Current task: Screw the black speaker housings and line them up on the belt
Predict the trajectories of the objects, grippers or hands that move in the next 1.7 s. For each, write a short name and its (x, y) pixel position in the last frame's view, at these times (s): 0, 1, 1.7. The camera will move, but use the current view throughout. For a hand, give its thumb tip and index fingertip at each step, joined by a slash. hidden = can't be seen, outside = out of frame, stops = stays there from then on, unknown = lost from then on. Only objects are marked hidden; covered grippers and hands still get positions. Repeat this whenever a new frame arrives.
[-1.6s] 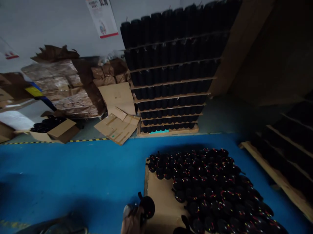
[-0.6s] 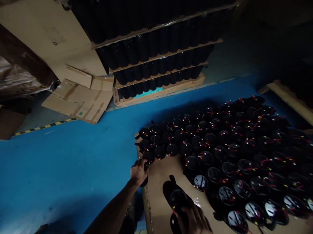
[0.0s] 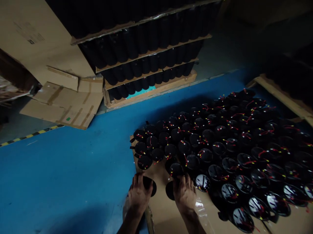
black cylindrical speaker housing: (148, 187) (165, 171) (164, 170)
black cylindrical speaker housing: (173, 190) (176, 199) (145, 179)
left hand: (149, 179)/(145, 173) (176, 177)/(175, 171) unknown
right hand: (174, 178)/(178, 176) (173, 197)/(178, 191) (138, 185)/(138, 180)

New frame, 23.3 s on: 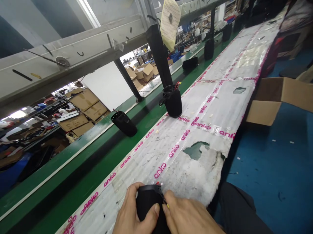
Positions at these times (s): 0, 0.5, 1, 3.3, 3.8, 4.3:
black fabric-covered speaker housing: hidden hidden (150, 206) (146, 215) (132, 223) outside
yellow and black utility knife: (167, 205) hidden hidden (173, 199) hidden hidden
right hand: (171, 205)/(167, 207) (174, 209)/(167, 207) (174, 214)/(164, 199) (171, 200)/(168, 203) unknown

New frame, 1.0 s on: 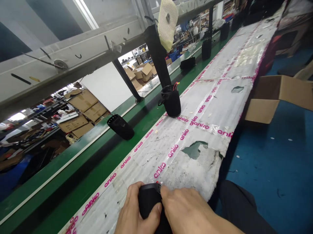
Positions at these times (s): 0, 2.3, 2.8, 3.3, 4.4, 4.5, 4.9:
black fabric-covered speaker housing: (150, 207) (146, 215) (132, 223) outside (126, 226) (127, 226) (128, 224)
yellow and black utility knife: hidden (172, 199) hidden hidden (150, 208) (151, 208) (146, 206)
left hand: (154, 200)/(145, 187) (145, 205)/(136, 185) (134, 233)/(120, 195) (116, 233)/(123, 192) (135, 224)/(126, 189) stops
right hand: (173, 214)/(163, 199) (171, 200)/(168, 203) unknown

